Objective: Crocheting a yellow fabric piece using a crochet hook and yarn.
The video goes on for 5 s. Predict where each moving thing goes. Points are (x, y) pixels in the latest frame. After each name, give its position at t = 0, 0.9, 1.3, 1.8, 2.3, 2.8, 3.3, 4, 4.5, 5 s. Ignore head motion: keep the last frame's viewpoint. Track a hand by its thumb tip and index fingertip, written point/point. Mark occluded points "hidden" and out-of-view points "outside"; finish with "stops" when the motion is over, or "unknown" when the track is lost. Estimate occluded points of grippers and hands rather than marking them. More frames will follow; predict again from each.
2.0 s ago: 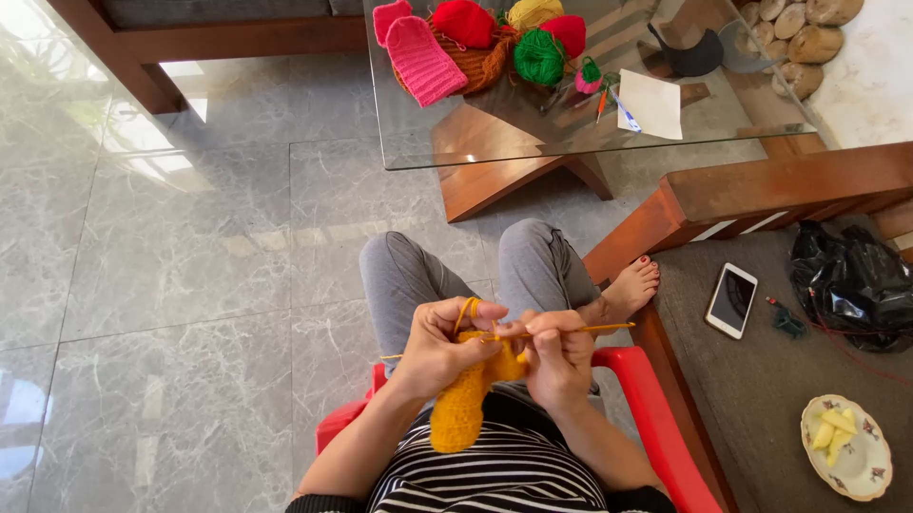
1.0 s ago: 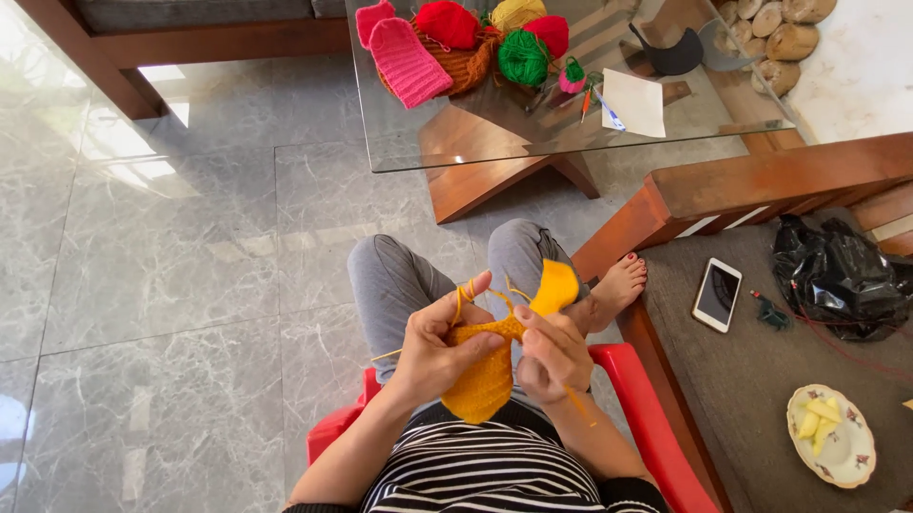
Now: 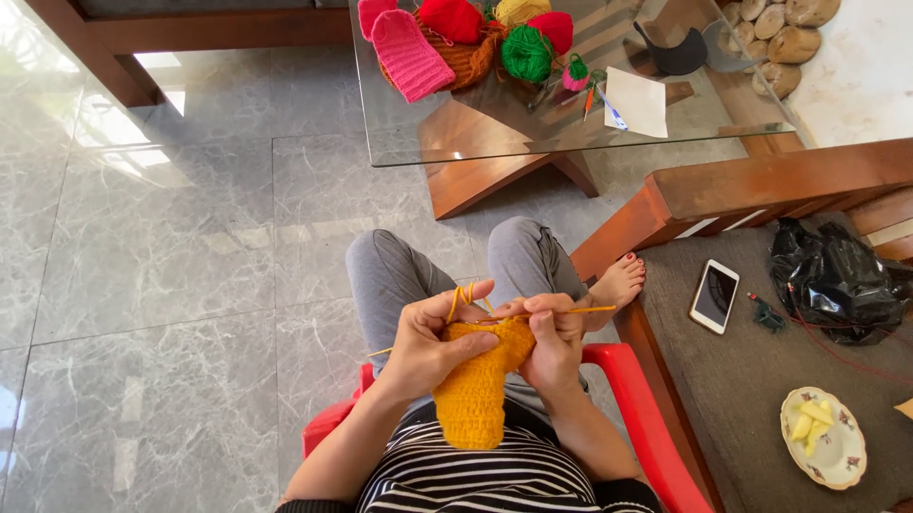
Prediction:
yellow crocheted piece: (476, 379) (476, 377) (478, 374) (463, 382) (477, 379) (479, 379) (463, 395) (465, 385) (459, 402) (478, 386)
orange crochet hook: (545, 313) (558, 340) (513, 367) (537, 373) (557, 341) (546, 337) (532, 360) (556, 359) (558, 334) (519, 357)
left hand: (497, 341)/(488, 285) (487, 338)/(490, 315) (480, 324)/(483, 291) (492, 341)/(482, 293) (473, 328)/(475, 320) (501, 337)/(453, 250) (496, 352)/(464, 259) (486, 337)/(467, 263) (479, 352)/(492, 299) (496, 344)/(478, 275)
right hand: (542, 310)/(531, 309) (534, 334)/(519, 328) (487, 341)/(487, 336) (513, 365)/(508, 349) (541, 335)/(527, 334) (524, 327)/(514, 321) (503, 350)/(495, 344) (534, 348)/(523, 340) (550, 336)/(534, 341) (504, 341)/(499, 340)

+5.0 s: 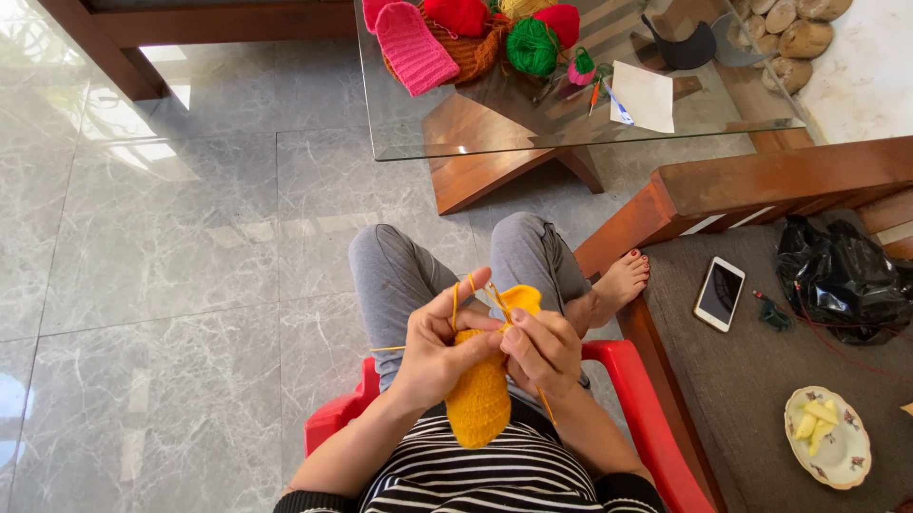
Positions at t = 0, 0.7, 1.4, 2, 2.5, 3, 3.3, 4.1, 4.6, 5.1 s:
yellow crocheted piece: (482, 382) (467, 379) (470, 384) (471, 385) (460, 388) (445, 395) (442, 397) (437, 396) (440, 394) (478, 376)
orange crochet hook: (524, 353) (572, 367) (556, 389) (548, 382) (561, 384) (576, 363) (574, 374) (562, 341) (565, 329) (544, 313)
left hand: (501, 339)/(483, 270) (494, 334)/(485, 276) (493, 335)/(489, 289) (494, 338)/(486, 279) (485, 340)/(484, 292) (476, 361)/(491, 324) (474, 359)/(491, 327) (473, 369)/(475, 348) (474, 360)/(471, 342) (506, 336)/(492, 284)
right hand: (508, 337)/(503, 336) (551, 364)/(542, 347) (537, 374)/(535, 361) (533, 363)/(526, 355) (545, 369)/(539, 366) (555, 366)/(540, 360) (542, 376)/(530, 369) (536, 350)/(523, 347) (533, 340)/(523, 341) (519, 312)/(511, 317)

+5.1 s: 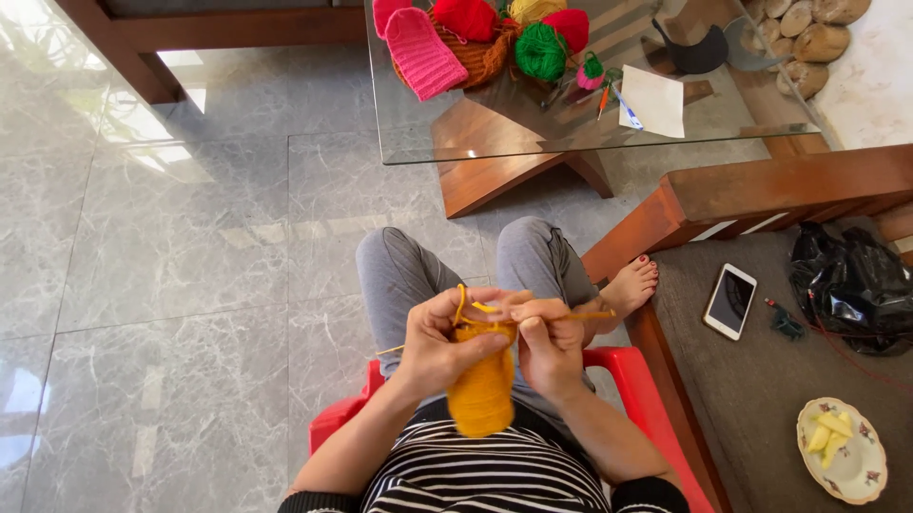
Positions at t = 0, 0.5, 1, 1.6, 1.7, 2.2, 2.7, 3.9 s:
yellow crocheted piece: (482, 379) (539, 371) (526, 381) (528, 379) (520, 381) (528, 376) (507, 359) (489, 383)
orange crochet hook: (549, 316) (570, 300) (555, 313) (573, 325) (565, 330) (577, 334) (566, 352) (579, 324)
left hand: (511, 340)/(498, 287) (447, 289)/(410, 225) (493, 365)/(433, 232) (407, 325)/(445, 242) (461, 367)/(434, 222) (438, 312)/(473, 289) (512, 336)/(479, 247) (506, 353)/(508, 290)
right hand: (524, 315)/(517, 321) (545, 297)/(532, 304) (529, 313)/(519, 316) (541, 322)/(526, 321) (532, 327)/(521, 324) (547, 328)/(533, 323) (542, 329)/(538, 324) (582, 323)/(564, 323)

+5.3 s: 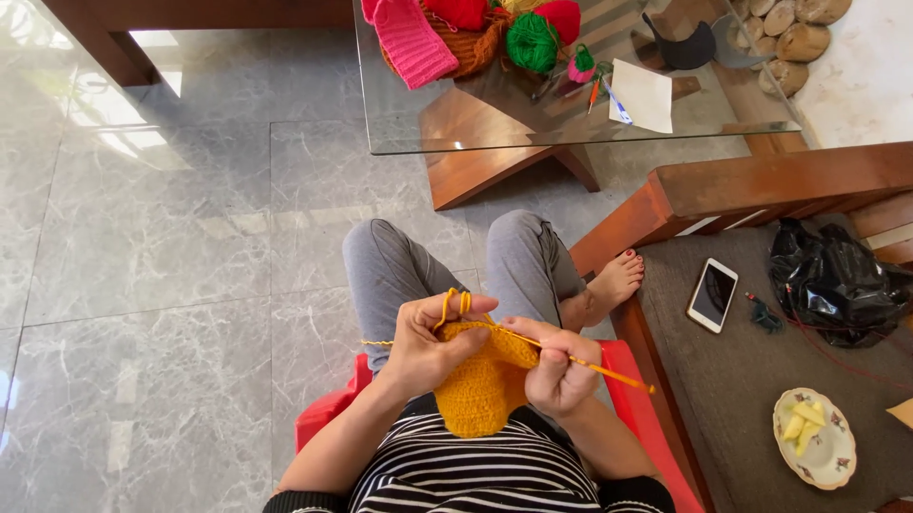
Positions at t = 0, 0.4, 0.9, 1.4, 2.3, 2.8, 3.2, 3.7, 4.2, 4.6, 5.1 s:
yellow crocheted piece: (481, 376) (483, 383) (496, 383) (506, 392) (473, 385) (472, 386) (476, 401) (475, 395) (483, 390) (469, 389) (475, 382)
orange crochet hook: (573, 358) (552, 341) (560, 333) (571, 337) (562, 357) (567, 371) (580, 336) (585, 351) (551, 350) (522, 344) (557, 363)
left hand: (490, 335)/(489, 301) (499, 334)/(496, 294) (482, 311)/(483, 293) (442, 316)/(479, 315) (501, 349)/(473, 256) (485, 332)/(494, 284) (490, 355)/(502, 316) (491, 343)/(500, 313) (510, 343)/(491, 270) (503, 343)/(475, 258) (501, 333)/(484, 265)
right hand: (556, 351)/(536, 346) (533, 333)/(522, 332) (544, 332)/(533, 329) (557, 336)/(545, 336) (542, 349)/(526, 338) (544, 360)/(533, 351) (575, 336)/(558, 334) (566, 349)/(560, 340) (524, 332)/(519, 326) (509, 339)/(503, 332) (532, 355)/(523, 340)

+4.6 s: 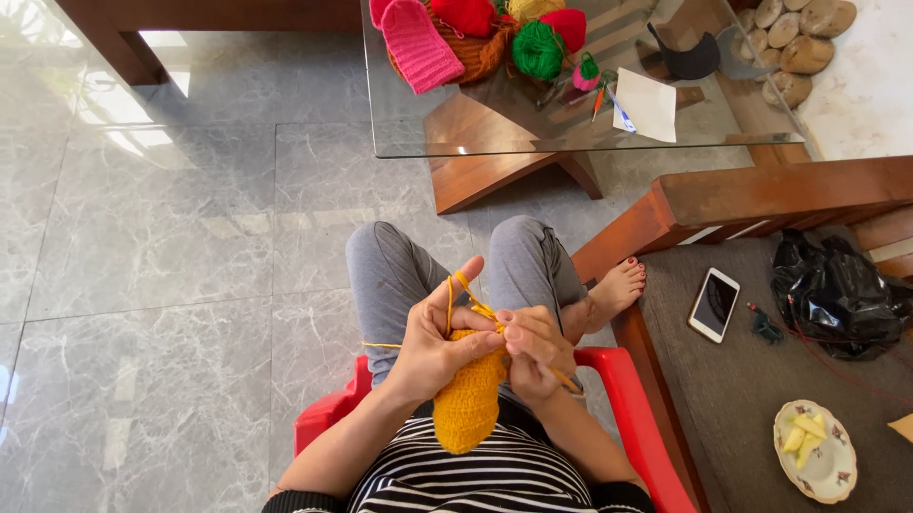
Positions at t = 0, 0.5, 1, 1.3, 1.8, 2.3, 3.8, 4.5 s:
yellow crocheted piece: (471, 390) (476, 383) (493, 389) (487, 391) (479, 386) (479, 388) (485, 377) (475, 382)
orange crochet hook: (524, 346) (559, 367) (535, 343) (548, 343) (546, 379) (549, 391) (554, 379) (571, 372)
left hand: (505, 345)/(479, 261) (503, 335)/(487, 268) (511, 344)/(488, 273) (512, 344)/(480, 258) (500, 332)/(489, 275) (496, 331)/(493, 285) (500, 326)/(462, 259) (494, 323)/(483, 266)
right hand: (511, 341)/(505, 334) (533, 357)/(525, 343) (522, 340)/(513, 329) (534, 340)/(522, 329) (525, 367)/(523, 353) (530, 376)/(535, 362) (537, 366)/(538, 353) (557, 363)/(551, 357)

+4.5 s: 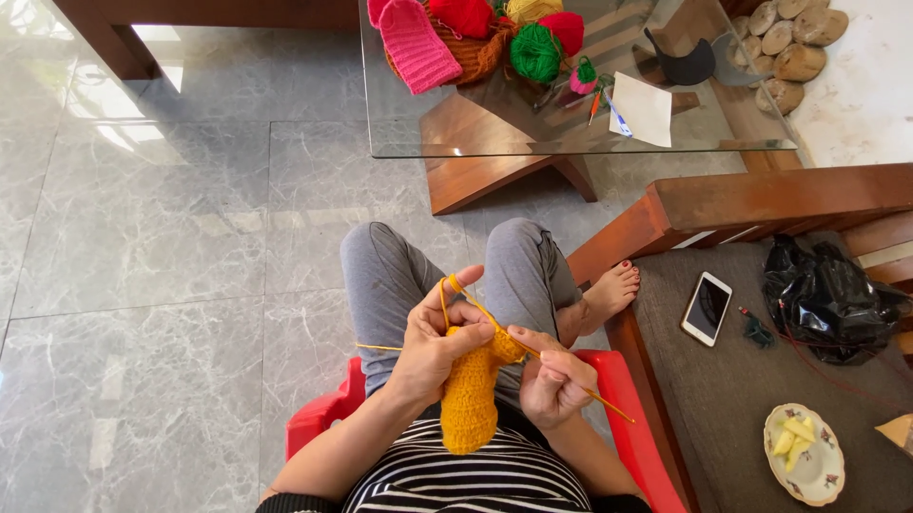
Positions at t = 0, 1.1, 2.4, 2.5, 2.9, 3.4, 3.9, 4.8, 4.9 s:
orange crochet hook: (568, 376) (572, 346) (577, 357) (576, 347) (563, 359) (544, 340) (552, 324) (557, 385) (556, 389)
left hand: (491, 327)/(481, 269) (506, 342)/(466, 258) (492, 336)/(482, 272) (496, 339)/(488, 273) (513, 349)/(489, 268) (511, 344)/(496, 272) (496, 329)/(470, 259) (485, 334)/(486, 283) (484, 333)/(484, 284)
right hand: (554, 368)/(548, 361) (570, 347)/(552, 339) (565, 354)/(548, 346) (572, 343)/(554, 341) (547, 352)/(536, 341) (541, 339)/(531, 327) (559, 323)/(540, 321) (528, 375)/(524, 364) (523, 376)/(522, 368)

